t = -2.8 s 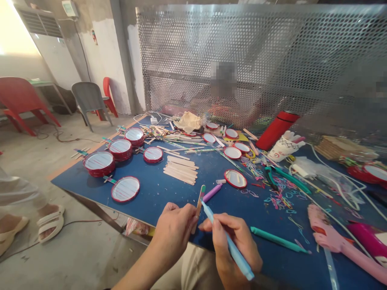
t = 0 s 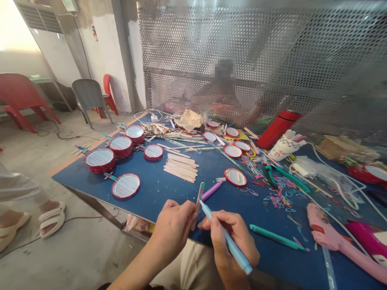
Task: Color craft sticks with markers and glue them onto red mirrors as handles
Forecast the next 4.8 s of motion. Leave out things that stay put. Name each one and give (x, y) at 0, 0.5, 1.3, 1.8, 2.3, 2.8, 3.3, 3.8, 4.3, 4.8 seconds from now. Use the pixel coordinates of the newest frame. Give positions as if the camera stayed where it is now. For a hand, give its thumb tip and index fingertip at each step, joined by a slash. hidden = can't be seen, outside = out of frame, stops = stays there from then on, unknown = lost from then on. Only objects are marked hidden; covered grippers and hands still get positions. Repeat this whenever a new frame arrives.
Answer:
light blue marker: (227, 237) (231, 237) (233, 241) (229, 240) (229, 238) (232, 240) (228, 232) (235, 206) stops
teal green marker: (276, 238) (276, 238) (276, 238) (276, 238) (276, 238) (276, 238) (276, 238) (276, 238) (267, 232) (250, 247)
right hand: (214, 217)/(210, 217) (219, 215)/(215, 217) (221, 218)/(216, 218) (217, 218)/(212, 217) (217, 216)/(212, 216) (219, 218)/(213, 218) (216, 214)/(212, 209) (249, 207)/(236, 193) (283, 237)/(274, 235) (234, 225)/(233, 215)

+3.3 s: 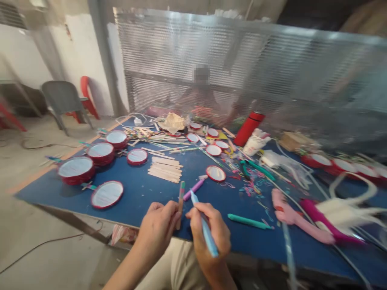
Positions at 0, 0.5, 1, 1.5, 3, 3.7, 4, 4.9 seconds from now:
light blue marker: (204, 225) (213, 201) stops
teal green marker: (249, 222) (249, 222) (241, 221) (220, 235) (202, 228) (202, 229) (206, 229) (203, 229)
right hand: (195, 210)/(191, 206) (225, 200)/(215, 189) (254, 222)/(247, 222) (211, 217)/(210, 209) (191, 210)/(190, 211) (192, 209)/(190, 213) (196, 209)/(195, 213) (191, 210)/(191, 210)

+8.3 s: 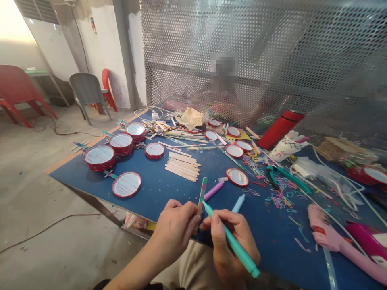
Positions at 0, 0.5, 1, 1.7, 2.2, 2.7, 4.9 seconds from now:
wooden craft stick with green tip: (200, 204) (201, 203) (201, 203) (201, 204) (201, 204) (193, 199) (185, 192)
teal green marker: (230, 238) (231, 240) (233, 238) (230, 237) (230, 236) (246, 224) (247, 210)
left hand: (195, 212)/(194, 227) (194, 213)/(194, 227) (195, 213)/(193, 228) (196, 213)/(194, 227) (195, 212)/(193, 227) (192, 209)/(190, 222) (189, 205)/(184, 208)
right hand: (215, 212)/(213, 213) (215, 213)/(213, 213) (218, 212)/(216, 212) (214, 214)/(214, 211) (216, 214)/(214, 213) (235, 209)/(237, 200) unknown

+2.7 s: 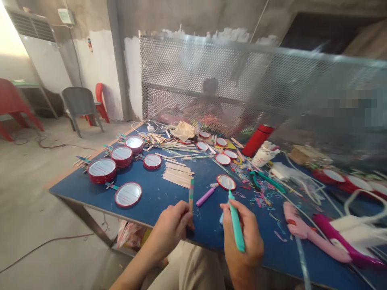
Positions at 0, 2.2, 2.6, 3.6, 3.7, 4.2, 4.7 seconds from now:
wooden craft stick with green tip: (191, 203) (184, 197) (185, 194) stops
teal green marker: (236, 222) (238, 211) stops
pink hot glue gun: (304, 230) hidden (225, 213) (218, 219) stops
left hand: (191, 212)/(190, 224) (188, 208)/(184, 212) (185, 211)/(185, 215) stops

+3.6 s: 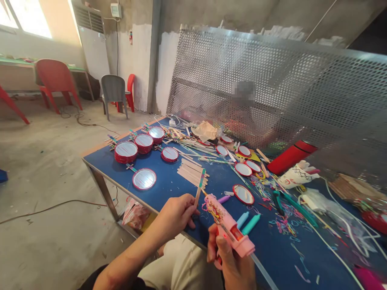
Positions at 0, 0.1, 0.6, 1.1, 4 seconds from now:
right hand: (218, 235)/(210, 234) (217, 235)/(210, 235) (213, 234)/(211, 237) (211, 236)/(213, 250) unknown

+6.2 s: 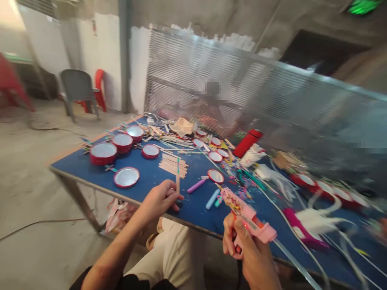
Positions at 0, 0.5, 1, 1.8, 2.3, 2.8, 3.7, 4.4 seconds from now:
wooden craft stick with green tip: (178, 179) (179, 176) (179, 178) (180, 178) (184, 183) (201, 218) (201, 206) (201, 206)
pink hot glue gun: (247, 216) (271, 216) (268, 217) stops
left hand: (181, 192)/(177, 193) (185, 190)/(178, 192) (180, 192)/(177, 194) (177, 195)/(175, 187) (177, 205)/(178, 192) (178, 208)/(179, 212) (178, 202)/(181, 212) (180, 207)/(193, 204)
right hand: (232, 217)/(228, 235) (277, 209)/(274, 202) (272, 220)/(273, 219) (174, 190)/(177, 197) (178, 192)/(182, 206) (200, 225)/(205, 236) (206, 213)/(214, 224) (223, 205)/(211, 198)

